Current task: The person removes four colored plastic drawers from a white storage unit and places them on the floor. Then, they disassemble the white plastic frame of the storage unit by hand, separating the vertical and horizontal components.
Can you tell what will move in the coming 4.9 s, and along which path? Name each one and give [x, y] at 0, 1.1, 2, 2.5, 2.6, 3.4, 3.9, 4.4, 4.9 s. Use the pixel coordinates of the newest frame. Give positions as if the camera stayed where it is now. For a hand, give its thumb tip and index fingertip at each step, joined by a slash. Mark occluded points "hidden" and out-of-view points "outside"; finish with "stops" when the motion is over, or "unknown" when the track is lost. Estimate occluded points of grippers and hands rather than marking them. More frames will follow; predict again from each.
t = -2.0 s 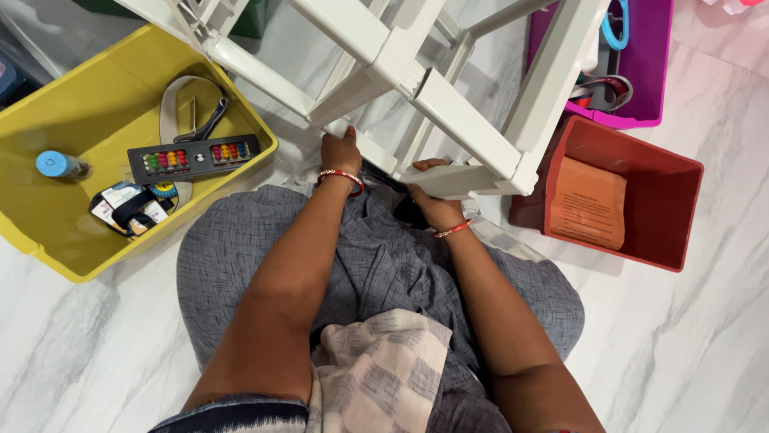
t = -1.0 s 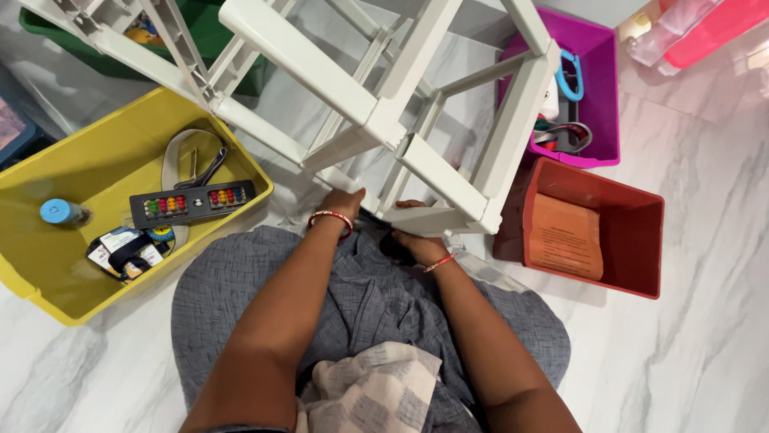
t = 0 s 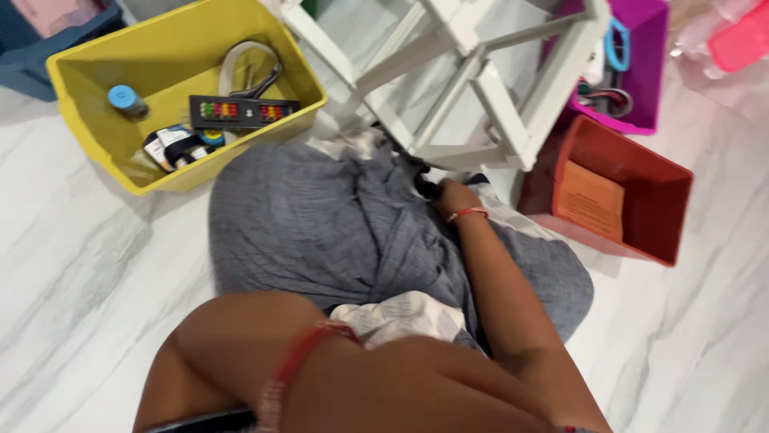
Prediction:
large white plastic rack frame: [373, 30] outside outside outside outside outside outside outside outside
white rectangular plastic frame tier: [511, 90] outside outside outside outside outside [727, 11] [703, 17] [649, 38]
white plastic post: [501, 108] [545, 37] [520, 48] [510, 47] [510, 41] [635, 1] [657, 28] [728, 18] [744, 48]
white plastic post: [388, 120] [390, 118] [385, 134] [380, 136] [375, 134] [385, 110] [412, 107] [429, 99] [410, 103]
white plastic post: hidden hidden hidden [452, 2] [459, 7] outside outside outside outside
left hand: [476, 413]/[509, 401] [383, 108]/[367, 111] [359, 96]/[354, 100] [353, 103]/[350, 104] [351, 103]/[348, 103] [354, 88]/[352, 78] [363, 64]/[362, 61] [382, 82]/[381, 88] [423, 108]/[421, 101]
right hand: [433, 199]/[438, 188] [493, 99]/[495, 81] [471, 20]/[472, 17] [483, 19]/outside [485, 27]/[479, 9] [461, 132]/[455, 108] [454, 154]/[460, 136] [495, 150]/[510, 121] [497, 156]/[505, 134]

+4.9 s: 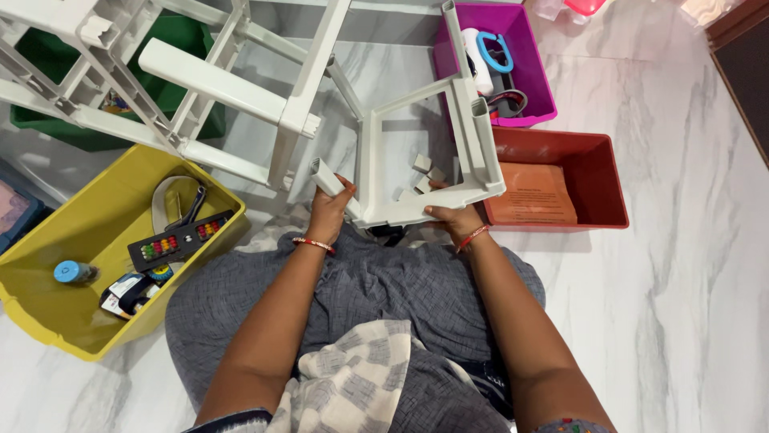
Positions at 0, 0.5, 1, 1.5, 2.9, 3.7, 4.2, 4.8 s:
white rectangular plastic frame tier: [421, 154] [404, 180] [367, 196] [349, 190] [357, 187] [358, 183] [354, 187] [352, 180]
white plastic post: [485, 144] [485, 192] [453, 205] [399, 226] [395, 224] [394, 222] [444, 184] [434, 198]
white plastic post: [455, 42] [476, 72] [432, 121] [431, 125] [437, 123] stops
white plastic post: [336, 190] [305, 191] [286, 183] [255, 193] stops
white plastic post: [345, 88] [346, 84] [318, 101] [320, 92] [326, 86] stops
left hand: [350, 189]/[345, 184] [327, 196]/[322, 189] [308, 196]/[300, 189] [375, 252]/[366, 220] [397, 263]/[392, 220] [395, 264]/[392, 226] [399, 266]/[397, 242] [399, 252]/[395, 242]
right hand: [426, 210]/[429, 186] [413, 273]/[415, 256] [445, 239]/[459, 211] [388, 244]/[395, 224] [383, 237]/[395, 225] [387, 222]/[394, 216] [425, 188]/[452, 180] [414, 156]/[440, 135]

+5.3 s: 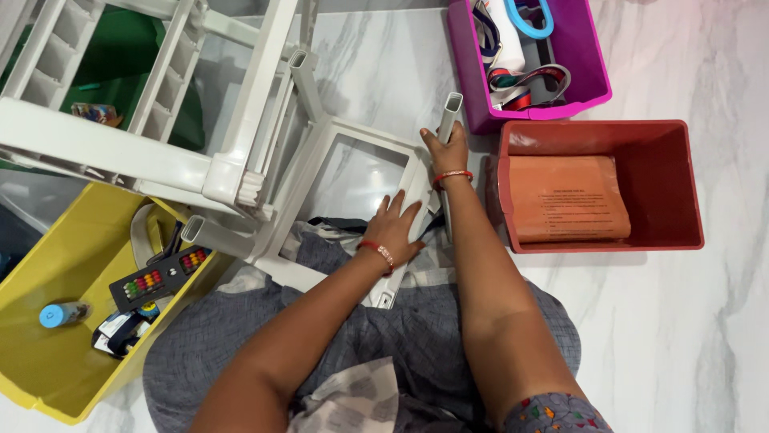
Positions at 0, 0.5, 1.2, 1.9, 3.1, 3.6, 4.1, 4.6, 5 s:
white rectangular plastic frame tier: [348, 207] [350, 209] [350, 211] [352, 204] [369, 220] [388, 225] stops
white plastic post: [448, 123] [450, 122] [460, 120] [447, 129] [430, 217] stops
white plastic post: [220, 238] [220, 238] [220, 238] [220, 238] [259, 243] [299, 279] [309, 268] [323, 264] [378, 216]
left hand: [419, 247]/[419, 203] [418, 240]/[422, 185] [419, 245]/[423, 189] [392, 256]/[385, 216] [298, 262]/[279, 238] [337, 282]/[320, 251] [343, 279]/[341, 266] [346, 293]/[336, 258] [341, 283]/[318, 256]
right hand: [423, 131]/[440, 133] [433, 131]/[444, 129] [441, 132]/[451, 129] [448, 142]/[466, 135] [371, 300]/[344, 273] [297, 296]/[306, 256] [300, 264]/[313, 257] [313, 248]/[331, 245] [371, 221]/[400, 206]

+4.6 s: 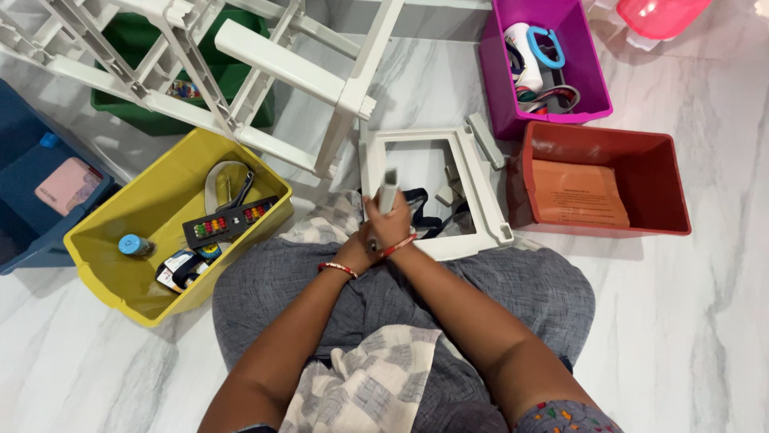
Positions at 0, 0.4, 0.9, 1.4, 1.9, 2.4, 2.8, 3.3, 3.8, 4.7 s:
white rectangular plastic frame tier: [428, 192] [428, 190] [427, 191] [432, 176] [425, 145] [404, 128] [411, 134] [405, 129] [405, 129] [381, 138]
white plastic post: [388, 196] [423, 177] [404, 181] stops
white plastic post: hidden hidden hidden [398, 63] [443, 29] [479, 163] [495, 193] [493, 181] [492, 181] [493, 153]
left hand: [385, 251]/[377, 222] [385, 237]/[362, 218] [385, 237]/[371, 231] [376, 229]/[373, 219] [375, 181]/[376, 165] [399, 195]/[389, 150] [408, 207]/[401, 161] [405, 205]/[395, 160] [406, 202]/[395, 158] [369, 187]/[371, 174]
right hand: [369, 197]/[382, 198] [410, 192]/[434, 183] [386, 203]/[402, 191] [386, 195]/[415, 181] [374, 228]/[405, 183] [392, 219]/[408, 200] [436, 192]/[465, 164] [436, 175]/[458, 132] [435, 172]/[459, 133] [470, 159]/[500, 139]

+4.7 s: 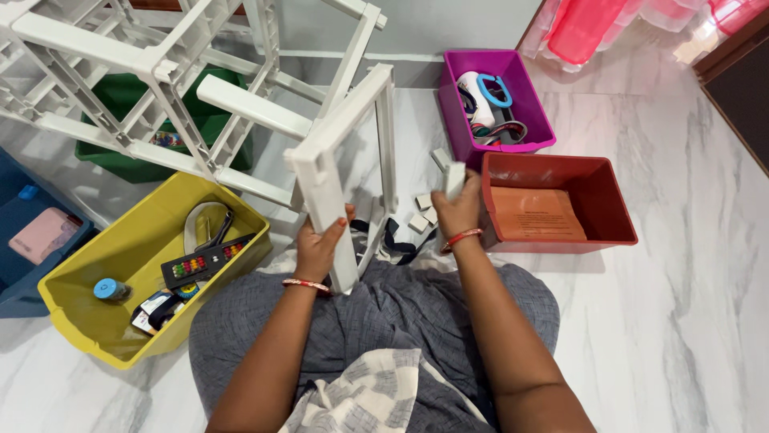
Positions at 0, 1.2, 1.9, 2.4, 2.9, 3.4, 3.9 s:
large white plastic rack frame: [178, 96] [178, 96] [178, 96] [178, 96] [178, 96] [178, 96] [190, 109]
white rectangular plastic frame tier: [352, 174] [351, 186] [406, 150] [410, 140] [403, 165] [408, 208] [402, 210]
white plastic post: [454, 183] [413, 237] [420, 239] hidden hidden hidden hidden
left hand: [344, 219]/[345, 207] [321, 250]/[333, 229] [394, 215]/[389, 201] [413, 175]/[405, 165] [392, 197]/[389, 194] [353, 237]/[352, 242] [299, 213]/[290, 205]
right hand: [435, 190]/[459, 171] [416, 227]/[432, 213] [404, 219]/[404, 190] [411, 229]/[418, 168] [417, 238]/[407, 190] [412, 248]/[397, 223] [377, 244]/[372, 217]

